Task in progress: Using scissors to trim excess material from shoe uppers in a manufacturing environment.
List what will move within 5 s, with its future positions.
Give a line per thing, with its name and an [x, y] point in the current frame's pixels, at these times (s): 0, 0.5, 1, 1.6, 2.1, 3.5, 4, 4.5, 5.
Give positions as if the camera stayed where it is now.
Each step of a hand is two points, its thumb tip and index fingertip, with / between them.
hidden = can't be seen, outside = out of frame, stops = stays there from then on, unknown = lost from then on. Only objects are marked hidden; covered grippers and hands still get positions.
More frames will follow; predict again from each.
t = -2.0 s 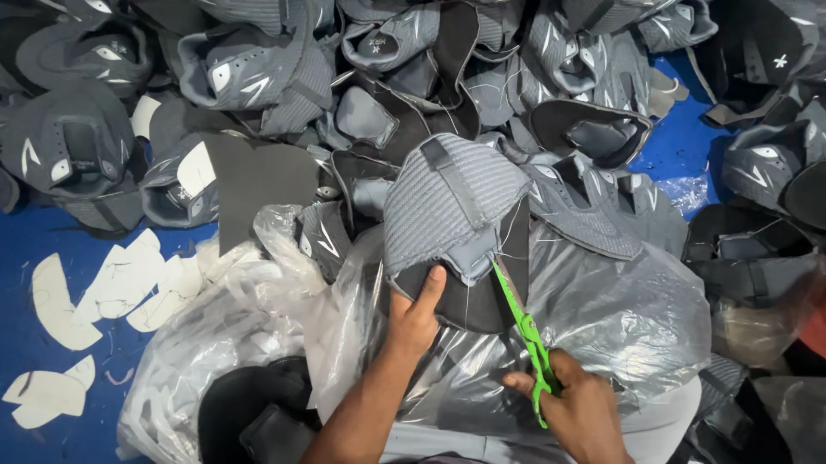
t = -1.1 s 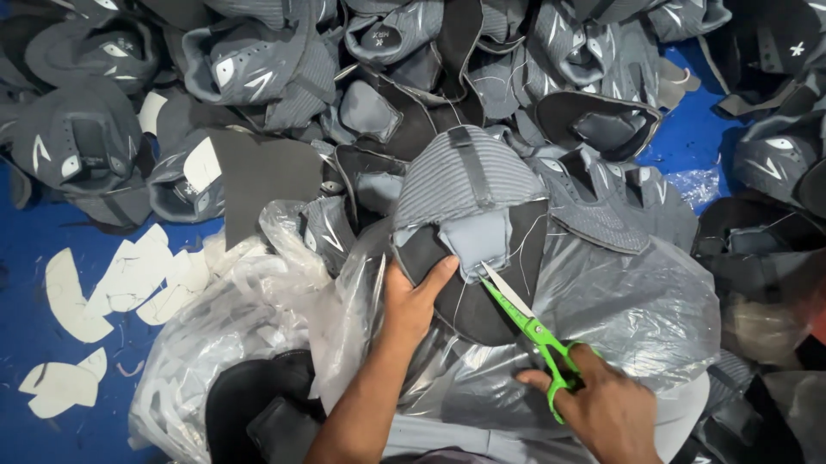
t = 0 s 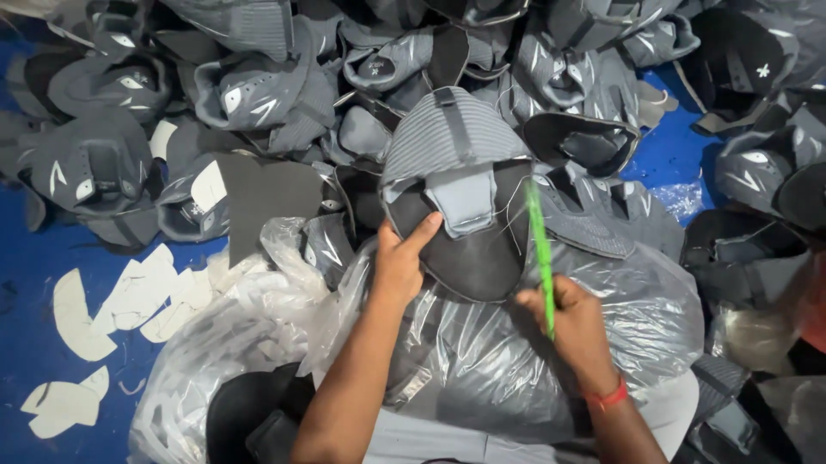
green scissors: [543, 258] [583, 182] [532, 219] [509, 220] [507, 222] [593, 228] [600, 214] [606, 223] [641, 237]
gray shoe upper: [458, 196] [457, 200] [407, 191] [399, 198] [402, 197] [471, 274] [472, 262] hidden hidden
gray shoe upper: [583, 214] [583, 214] [583, 214] [583, 214] [583, 214] [583, 214] [583, 214] [583, 214] [555, 200]
left hand: [434, 218]/[427, 201] [423, 225]/[403, 193] [382, 221]/[377, 206] [375, 225]/[364, 208] [377, 224]/[370, 207] [445, 261]/[449, 251] [431, 255]/[427, 215] [670, 309]/[693, 270] [514, 188]/[500, 193]
right hand: [524, 295]/[532, 304] [529, 205]/[543, 205] [512, 243]/[538, 244] [496, 250]/[536, 254] [497, 251]/[534, 251] [524, 256]/[546, 246] [553, 233]/[550, 240] [565, 229]/[557, 233] [595, 234]/[585, 237]

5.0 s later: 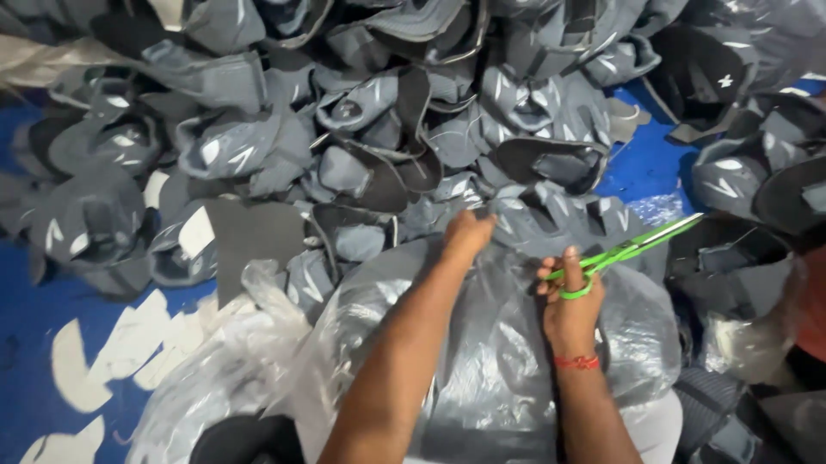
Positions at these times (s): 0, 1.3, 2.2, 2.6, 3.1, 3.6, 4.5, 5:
green scissors: [619, 253] [640, 281] [549, 263] [478, 289] [455, 298] [448, 299] [471, 282] [493, 265]
gray shoe upper: [536, 219] [574, 194] [311, 156] [506, 157] [406, 159] [386, 154] [449, 190] [422, 195]
gray shoe upper: [619, 229] [629, 218] [417, 150] [487, 212] [509, 210] [461, 190] [504, 192] [513, 188]
left hand: [497, 210]/[484, 215] [565, 181]/[543, 197] [346, 171]/[338, 160] [404, 181]/[453, 135] [392, 161]/[395, 139] [381, 179]/[368, 152] [425, 291]/[451, 259] [420, 268]/[418, 247]
right hand: [574, 252]/[565, 256] [607, 274]/[588, 276] [511, 296]/[505, 296] [507, 319]/[463, 347] [514, 325]/[423, 355] [501, 320]/[420, 359] [454, 308]/[447, 315] [468, 305]/[479, 314]

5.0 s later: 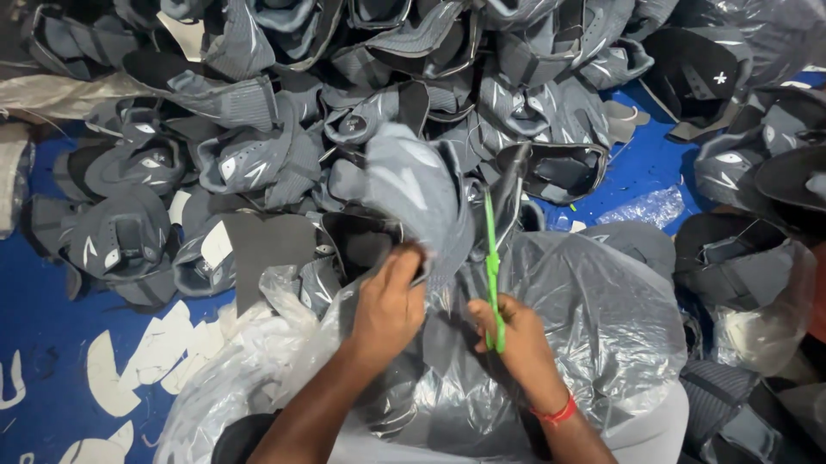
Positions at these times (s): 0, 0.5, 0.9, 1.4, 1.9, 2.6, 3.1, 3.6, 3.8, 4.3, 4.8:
green scissors: [493, 268] [540, 273] [548, 258] [533, 270] [499, 299] [496, 298] [555, 253] [487, 316] [566, 300] [623, 259] [521, 277]
gray shoe upper: [416, 200] [436, 279] [404, 232] [391, 231] [375, 231] [393, 240] [457, 260] [388, 231] [420, 241] [495, 267] [414, 245]
left hand: [417, 271]/[414, 250] [416, 308]/[411, 272] [384, 279]/[377, 267] [401, 280]/[392, 247] [406, 299]/[391, 263] [421, 299]/[417, 271] [432, 330]/[439, 292] [388, 285]/[372, 248] [414, 307]/[405, 267] [409, 313]/[416, 312] [437, 297]/[443, 277]
right hand: [468, 308]/[481, 317] [540, 278]/[518, 303] [509, 284]/[514, 278] [506, 299]/[509, 289] [494, 339]/[537, 331] [496, 327]/[530, 330] [499, 306]/[506, 296] [483, 350]/[523, 340] [524, 335]/[541, 330] [530, 306]/[535, 258] [468, 321]/[472, 304]

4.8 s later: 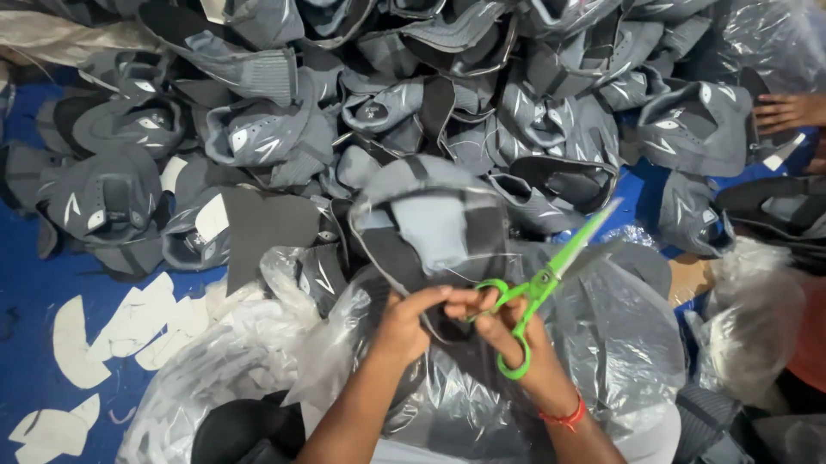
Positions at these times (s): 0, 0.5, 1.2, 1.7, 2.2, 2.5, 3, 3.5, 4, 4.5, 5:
green scissors: [542, 282] [494, 302] [490, 298] [490, 299] [489, 299] [483, 307] [484, 308] [559, 282] [590, 277] [579, 278] [576, 280]
gray shoe upper: [430, 238] [399, 216] [399, 220] [407, 226] [408, 226] [413, 219] [424, 225] [470, 251] [497, 275] [487, 287] [486, 289]
left hand: [444, 294]/[451, 274] [425, 283]/[420, 262] [429, 284]/[427, 269] [433, 286]/[430, 266] [429, 287]/[423, 263] [416, 285]/[410, 251] [425, 292]/[425, 261] [440, 310]/[443, 279] [440, 260]/[428, 221] [438, 242]/[439, 237] [450, 246]/[424, 221]
right hand: [485, 321]/[487, 304] [486, 336]/[522, 327] [483, 329]/[521, 330] [483, 328]/[520, 334] [485, 325]/[518, 332] [476, 337]/[513, 334] [475, 339]/[513, 335] [517, 314]/[530, 298] [526, 316]/[528, 278] [524, 319]/[527, 298] [521, 319]/[521, 297]

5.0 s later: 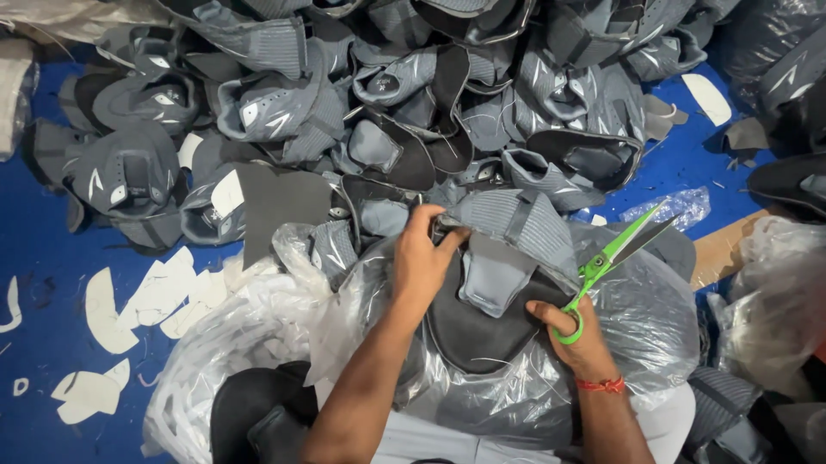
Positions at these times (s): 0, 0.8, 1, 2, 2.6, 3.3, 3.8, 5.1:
green scissors: [595, 268] [609, 275] [541, 266] [523, 272] [538, 266] [630, 282] [574, 289] [539, 299]
gray shoe upper: [501, 277] [494, 280] [488, 285] [490, 281] [479, 229] [548, 324] [513, 312] [435, 273]
left hand: [463, 233]/[437, 208] [416, 226]/[415, 217] [416, 237]/[407, 219] [395, 231]/[369, 210] [441, 228]/[449, 225] [473, 266]/[498, 262] [476, 266]/[485, 263] [405, 221]/[435, 213]
right hand: [537, 308]/[537, 286] [548, 287]/[562, 288] [536, 289]/[566, 281] [509, 304]/[538, 298] [529, 300]/[551, 307] [566, 296]/[584, 288] [529, 311]/[539, 304] [513, 323]/[536, 324]

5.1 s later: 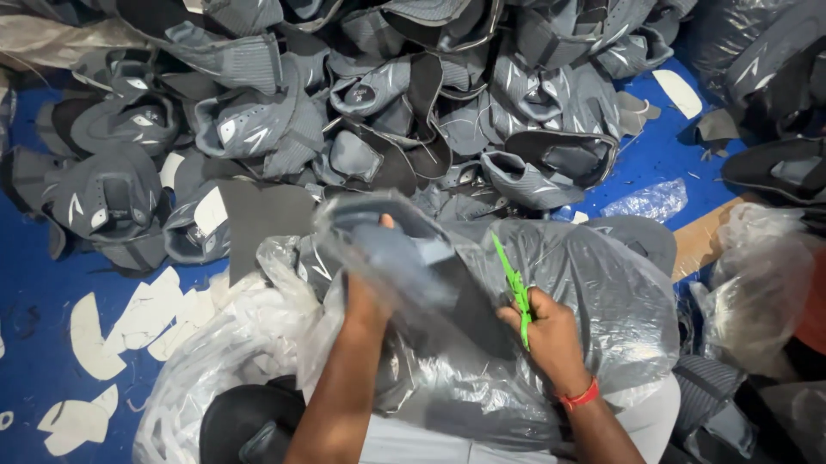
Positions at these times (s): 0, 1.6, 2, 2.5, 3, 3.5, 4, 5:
green scissors: [518, 290] [547, 277] [564, 280] [549, 297] [477, 377] [463, 289] [685, 353] [521, 313]
gray shoe upper with red mark: hidden outside [663, 94] [388, 251] [368, 281] [365, 308] [239, 194] [421, 370]
gray shoe upper: hidden hidden outside [541, 222] [517, 232] [513, 239] [517, 221] [517, 221]
gray shoe upper: hidden hidden hidden [546, 145] [541, 162] stops
left hand: [381, 221]/[411, 211] [521, 9]/outside [649, 169]/[631, 127] [280, 210]/[316, 232] [266, 240]/[298, 258] [267, 278]/[290, 289] [81, 240]/[148, 220] [346, 279]/[421, 268]
right hand: [493, 314]/[517, 314] [523, 308]/[524, 320] [544, 285]/[543, 302] [545, 297]/[539, 318] [527, 403]/[495, 450] [496, 307]/[469, 350] [595, 320]/[578, 325] [495, 409]/[481, 363]

